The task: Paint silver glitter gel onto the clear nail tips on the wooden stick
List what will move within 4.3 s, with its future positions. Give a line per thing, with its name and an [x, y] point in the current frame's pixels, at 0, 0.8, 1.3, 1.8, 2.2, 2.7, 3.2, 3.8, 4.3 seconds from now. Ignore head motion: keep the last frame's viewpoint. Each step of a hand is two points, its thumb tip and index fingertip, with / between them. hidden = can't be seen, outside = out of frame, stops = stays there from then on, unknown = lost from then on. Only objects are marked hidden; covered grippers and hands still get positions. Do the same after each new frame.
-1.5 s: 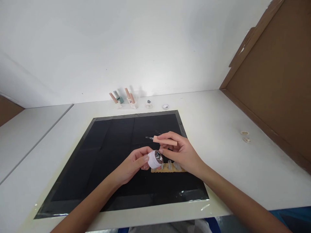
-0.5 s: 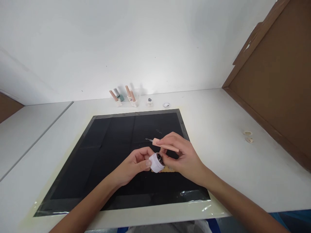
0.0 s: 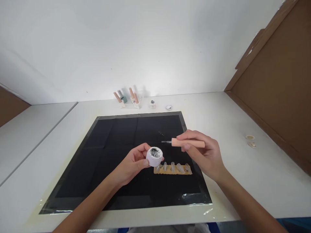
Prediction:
small white jar of silver glitter gel: [155, 156] [158, 166] [160, 170] [160, 172] [159, 170] [154, 159] [155, 163] [156, 164] [155, 153]
peach-handled nail polish brush: [185, 143] [167, 147] [166, 151] [165, 156] [166, 152] [182, 144] [176, 153] [174, 155] [179, 144]
left hand: [151, 162]/[153, 156] [154, 167]/[157, 166] [155, 170]/[158, 169] [156, 173]/[159, 171] [154, 171]/[157, 169] [149, 167]/[150, 159] [150, 169]/[150, 163] [152, 173]/[152, 164] [156, 160]/[152, 152]
right hand: [181, 144]/[177, 141] [164, 155]/[159, 146] [164, 162]/[158, 153] [167, 167]/[154, 158] [164, 161]/[156, 151] [178, 148]/[172, 140] [172, 154]/[168, 152] [171, 156]/[166, 152] [180, 139]/[172, 149]

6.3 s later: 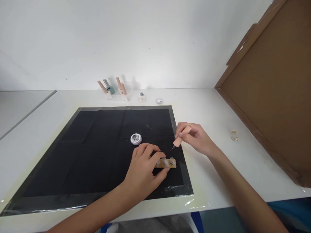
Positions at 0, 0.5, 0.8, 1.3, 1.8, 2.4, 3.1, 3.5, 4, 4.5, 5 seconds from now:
peach-handled nail polish brush: [181, 137] [182, 135] [183, 135] [181, 127] [171, 144] [170, 145] [170, 145] [169, 143] [171, 142] stops
left hand: [163, 165]/[165, 158] [164, 163]/[166, 164] [166, 162]/[166, 164] [164, 162]/[167, 164] [155, 161]/[159, 161] [149, 160]/[158, 165] [152, 162]/[161, 164] [149, 157]/[160, 165] [142, 158]/[152, 163] [144, 160]/[152, 165] [139, 154]/[153, 160]
right hand: [177, 134]/[180, 141] [179, 132]/[181, 139] [179, 132]/[181, 139] [181, 126]/[173, 123] [174, 162]/[169, 156] [172, 163]/[171, 156] [171, 162]/[172, 155] [171, 160]/[173, 155] [172, 154]/[176, 153] [171, 153]/[175, 153] [171, 151]/[174, 152]

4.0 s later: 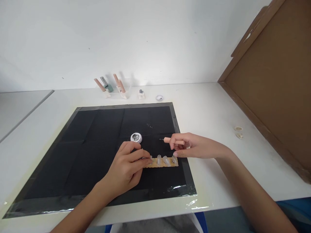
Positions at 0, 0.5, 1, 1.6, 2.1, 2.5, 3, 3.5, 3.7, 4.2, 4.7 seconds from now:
peach-handled nail polish brush: [173, 141] [173, 141] [172, 140] [172, 141] [172, 141] [172, 141] [172, 140] [174, 135] [180, 128] [177, 148] [173, 144]
left hand: [142, 159]/[153, 164] [145, 160]/[153, 166] [140, 154]/[154, 161] [142, 158]/[144, 158] [147, 159]/[150, 159] [147, 159]/[149, 160] [146, 159]/[149, 160] [136, 151]/[139, 149] [139, 171]/[145, 170] [178, 192]/[180, 173] [181, 190]/[181, 171]
right hand: [174, 154]/[178, 153] [173, 153]/[177, 153] [173, 151]/[176, 153] [173, 152]/[176, 153] [173, 151]/[176, 153] [173, 150]/[176, 152] [173, 150]/[176, 151] [174, 142]/[170, 144] [179, 129]/[170, 129] [173, 147]/[176, 155] [168, 143]/[174, 150]

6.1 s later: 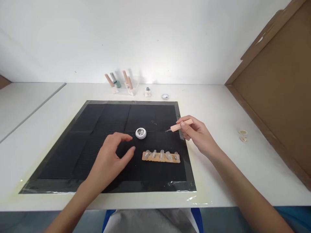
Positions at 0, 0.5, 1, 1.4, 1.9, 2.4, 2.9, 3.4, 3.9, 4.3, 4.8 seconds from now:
small white jar of silver glitter gel: [141, 133] [145, 131] [160, 144] [160, 147] [161, 149] [161, 149] [155, 139] [149, 134] stops
peach-handled nail polish brush: [180, 126] [180, 127] [184, 138] [182, 141] [180, 143] [186, 136] [187, 132] [182, 143] [178, 145] [177, 145] [180, 135]
left hand: [133, 144]/[131, 138] [149, 136]/[147, 129] [162, 152]/[163, 144] [162, 155]/[161, 147] [163, 160]/[160, 150] [163, 161]/[160, 148] [157, 146]/[156, 135] [150, 140]/[149, 130] [149, 140]/[149, 130] [146, 142]/[146, 128] [149, 139]/[147, 131]
right hand: [181, 122]/[178, 127] [180, 128]/[177, 126] [183, 140]/[179, 136] [178, 145]/[175, 141] [176, 148]/[174, 144] [185, 136]/[181, 136] [190, 129]/[184, 131] [178, 144]/[182, 151] [175, 145]/[175, 151] [174, 146]/[175, 152] [179, 134]/[175, 140]

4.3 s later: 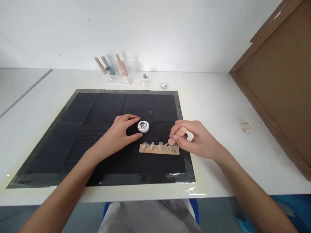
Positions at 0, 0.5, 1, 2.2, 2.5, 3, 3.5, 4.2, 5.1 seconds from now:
small white jar of silver glitter gel: [143, 127] [143, 124] [154, 139] [158, 144] [159, 145] [140, 124] [138, 119] stops
peach-handled nail polish brush: [177, 137] [181, 125] [178, 130] [173, 133] [176, 131] [180, 120] [184, 122] [193, 100] [188, 101]
wooden stick with clear nail tips: [159, 149] [159, 149] [159, 149] [159, 149] [159, 149] [159, 149] [159, 149] [158, 145] [144, 127]
left hand: [143, 134]/[142, 119] [145, 131]/[143, 122] [153, 146]/[154, 135] [159, 154]/[157, 141] [158, 153]/[158, 139] [141, 129]/[140, 120] [127, 132]/[129, 113] [146, 147]/[148, 120] [163, 125]/[161, 126]
right hand: [173, 138]/[175, 144] [179, 124]/[175, 131] [176, 133]/[171, 129] [170, 134]/[165, 134] [175, 130]/[171, 133] [183, 116]/[177, 117] [183, 117]/[184, 129] [197, 101]/[187, 101] [178, 140]/[186, 98]

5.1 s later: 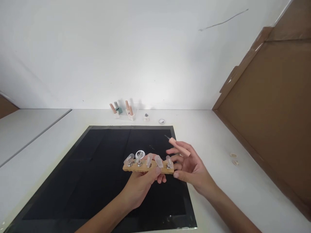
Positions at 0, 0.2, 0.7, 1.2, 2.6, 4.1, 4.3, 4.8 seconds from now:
peach-handled nail polish brush: [178, 146] [191, 147] [183, 172] [184, 165] [182, 170] [181, 166] [180, 172] [185, 164]
wooden stick with clear nail tips: [148, 166] [145, 171] [152, 181] [153, 182] [155, 182] [156, 186] [156, 185] [155, 179]
left hand: [162, 165]/[161, 165] [159, 172]/[156, 173] [169, 188]/[163, 188] [170, 190]/[164, 190] [169, 195]/[164, 189] [166, 202]/[161, 194] [166, 200]/[161, 194] [172, 189]/[162, 186]
right hand: [174, 178]/[177, 144] [196, 149]/[188, 144] [185, 170]/[177, 174] [187, 165]/[182, 172] [180, 170]/[179, 171] [177, 165]/[178, 171] [176, 170]/[177, 176] [188, 165]/[182, 165]

